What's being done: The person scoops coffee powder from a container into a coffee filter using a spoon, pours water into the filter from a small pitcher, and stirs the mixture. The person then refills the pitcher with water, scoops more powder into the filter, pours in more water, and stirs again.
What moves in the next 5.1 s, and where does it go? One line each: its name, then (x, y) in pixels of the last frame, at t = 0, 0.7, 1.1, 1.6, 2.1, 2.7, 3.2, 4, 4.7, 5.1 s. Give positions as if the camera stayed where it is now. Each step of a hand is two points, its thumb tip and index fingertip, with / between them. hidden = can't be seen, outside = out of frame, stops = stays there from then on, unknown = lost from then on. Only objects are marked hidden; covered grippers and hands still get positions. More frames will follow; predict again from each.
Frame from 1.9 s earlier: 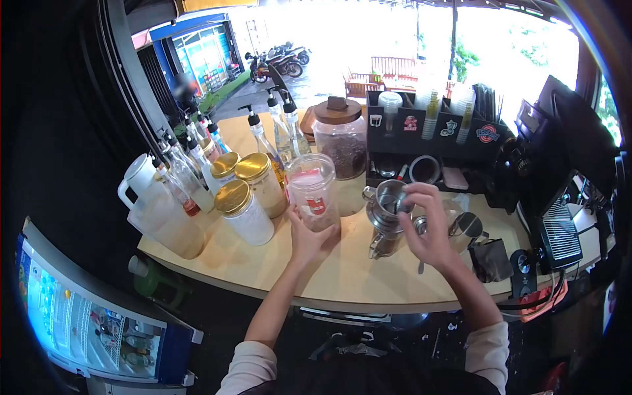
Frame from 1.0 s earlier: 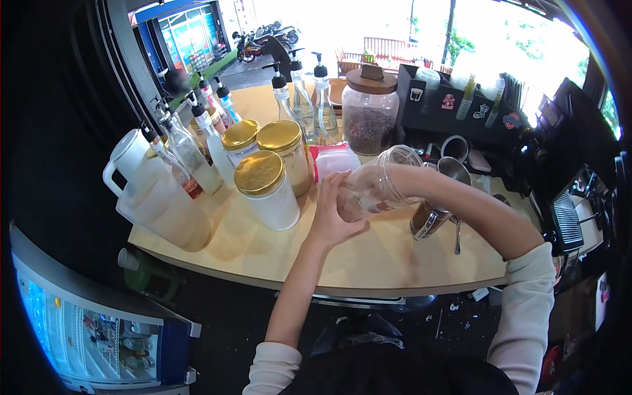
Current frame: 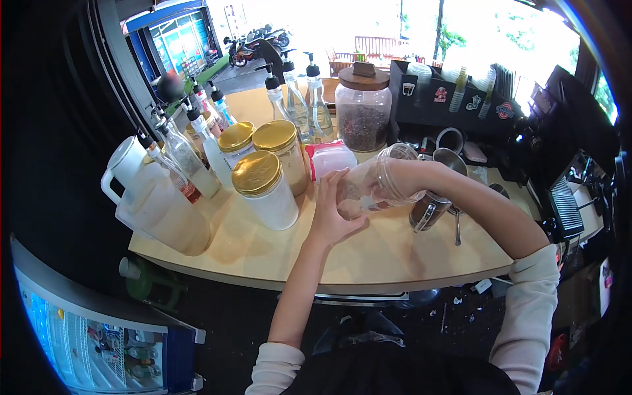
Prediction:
clear plastic powder jar with red label: (379, 182) (378, 182) (377, 182) (378, 180) (348, 174) (351, 171) (346, 173) (348, 170) stops
white plastic spoon: hidden hidden hidden (400, 169) (456, 150) (479, 162) (472, 155) (479, 168) (470, 172) (477, 165)
right hand: (376, 196)/(377, 199) (382, 197)/(372, 187) (399, 186)/(391, 181) (415, 174)/(407, 169) (474, 156)/(468, 151) (493, 173)/(490, 165) (485, 167)/(483, 157) (494, 183)/(492, 168) (485, 196)/(480, 175) (492, 190)/(488, 169)

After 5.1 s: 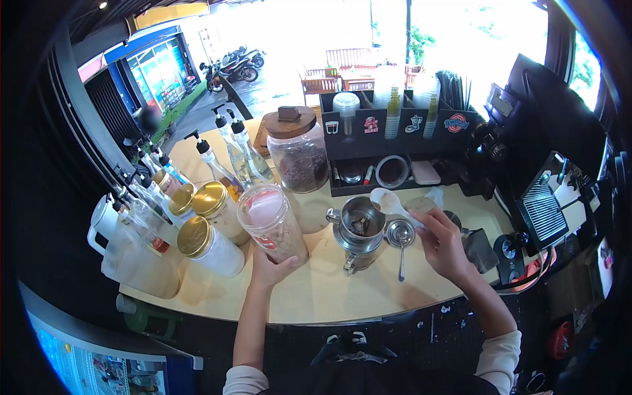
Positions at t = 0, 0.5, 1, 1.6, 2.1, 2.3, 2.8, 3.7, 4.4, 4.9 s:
white plastic spoon: (399, 208) (391, 203) (381, 195) (266, 180) hidden hidden hidden hidden hidden hidden
small steel pitcher: (450, 223) (450, 223) (450, 223) (450, 223) (450, 223) (450, 223) (440, 232) (440, 230) (408, 198) (391, 194)
left hand: (298, 257)/(276, 229) (297, 258)/(276, 230) (298, 257)/(271, 226) (297, 259)/(256, 222) (287, 260)/(250, 242) (335, 274)/(324, 263) (366, 247)/(343, 193) (362, 253)/(350, 216) stops
right hand: (421, 232)/(411, 212) (414, 226)/(404, 206) (405, 215)/(394, 197) (284, 196)/(271, 196) (431, 205)/(428, 193) (460, 223)/(463, 213) (462, 228)/(460, 224) (463, 223)/(464, 229) (421, 184)/(436, 182) (397, 180)/(414, 172)

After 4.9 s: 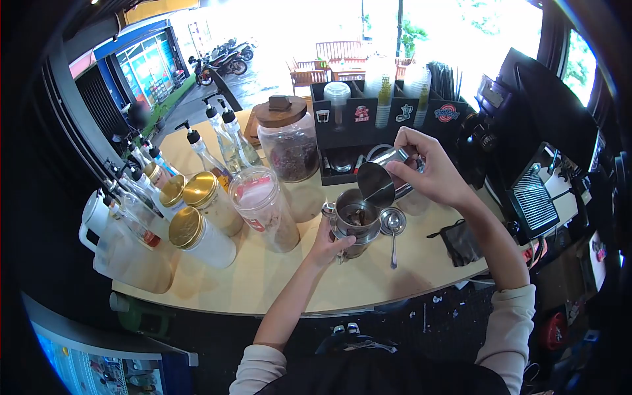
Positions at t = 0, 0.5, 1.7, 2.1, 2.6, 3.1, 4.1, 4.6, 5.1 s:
small steel pitcher: (383, 180) (384, 180) (390, 169) (387, 165) (431, 194) (441, 213) (442, 205) stops
metal spoon: (394, 241) (394, 241) (394, 241) (394, 241) (394, 241) (394, 241) (393, 240) (384, 188) (377, 204)
right hand: (390, 165)/(406, 158) (385, 168)/(401, 160) (388, 151)/(401, 144) (387, 151)/(400, 143) (444, 179)/(452, 184) (458, 209)/(462, 213) (400, 243)/(396, 240) (405, 180)/(404, 178) (379, 204)/(377, 202)

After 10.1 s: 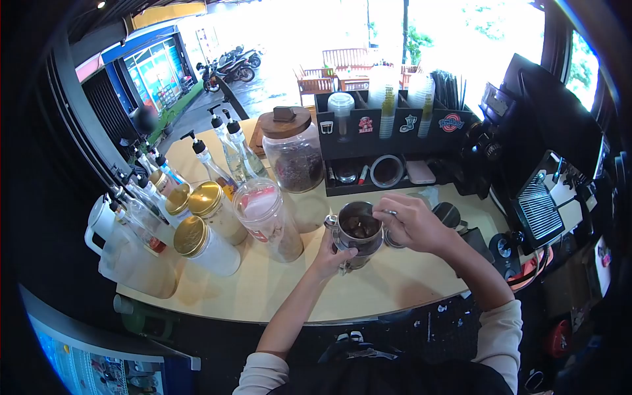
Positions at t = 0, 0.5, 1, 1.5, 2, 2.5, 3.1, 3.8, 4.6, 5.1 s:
metal spoon: (376, 215) (380, 213) (379, 218) (375, 222) (378, 222) (379, 224) (391, 225) (387, 240) (389, 235) (390, 227)
left hand: (355, 251)/(344, 217) (344, 252)/(313, 229) (379, 237)/(332, 214) (379, 246)/(337, 207) (378, 246)/(351, 208) (369, 246)/(352, 200) (373, 246)/(360, 197) (372, 247)/(366, 198) (374, 243)/(362, 195) (375, 238)/(354, 194)
right hand: (377, 217)/(376, 214) (381, 217)/(376, 210) (383, 217)/(380, 212) (379, 221)/(375, 216) (383, 219)/(378, 216) (388, 224)/(383, 218) (400, 231)/(393, 222) (404, 247)/(393, 244) (392, 246)/(390, 236) (403, 234)/(398, 231)

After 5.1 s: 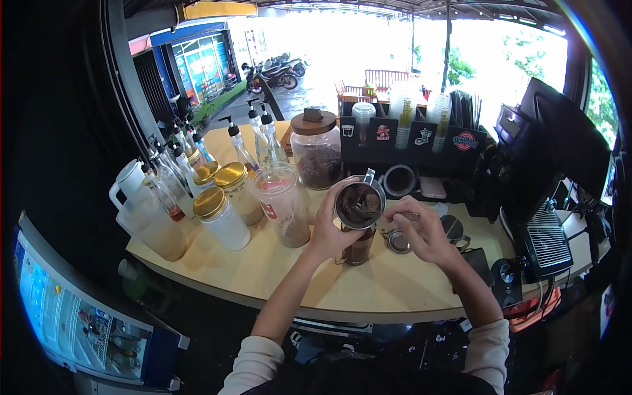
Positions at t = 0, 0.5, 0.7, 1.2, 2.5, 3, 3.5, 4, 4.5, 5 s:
right hand: (394, 220)/(389, 217) (394, 207)/(387, 204) (394, 202)/(387, 206) (395, 207)/(391, 207) (384, 206)/(379, 205) (386, 203)/(382, 203) (381, 206)/(379, 206) (381, 211)/(379, 209) (380, 209)/(377, 207) (386, 207)/(383, 204)

